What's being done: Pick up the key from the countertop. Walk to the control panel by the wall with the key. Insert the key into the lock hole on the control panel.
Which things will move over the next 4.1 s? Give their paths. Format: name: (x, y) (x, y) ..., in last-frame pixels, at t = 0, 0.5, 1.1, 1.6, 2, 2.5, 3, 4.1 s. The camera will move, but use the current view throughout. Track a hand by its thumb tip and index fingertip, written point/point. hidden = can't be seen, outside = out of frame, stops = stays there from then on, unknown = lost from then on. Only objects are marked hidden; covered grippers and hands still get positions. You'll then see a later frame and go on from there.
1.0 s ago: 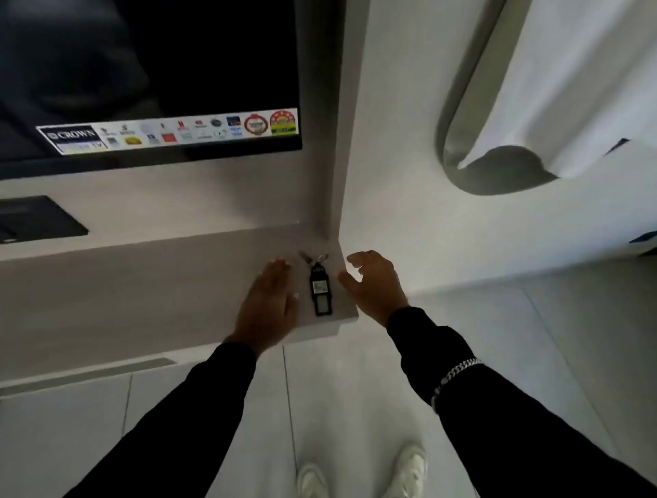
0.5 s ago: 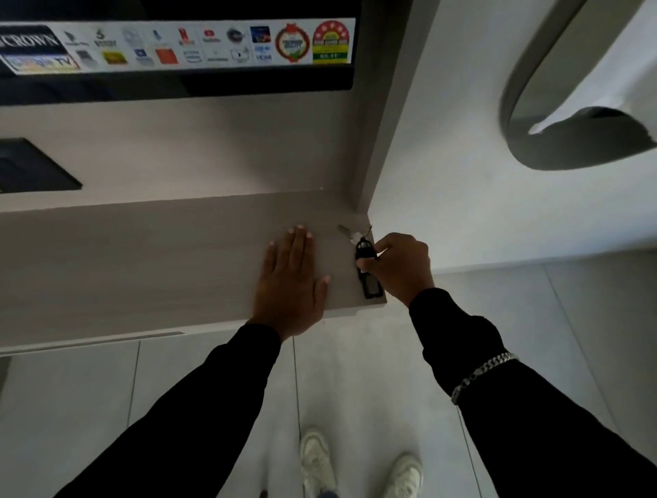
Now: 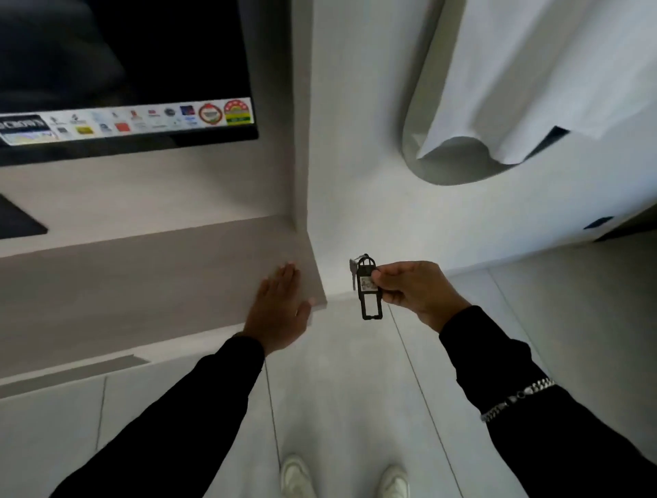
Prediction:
keys with black key tag: (368, 285) outside outside outside outside outside outside outside
left hand: (308, 298)/(295, 269) (595, 305)/(583, 255) outside outside outside outside outside outside
right hand: (373, 277)/(371, 277) outside outside outside outside outside outside outside

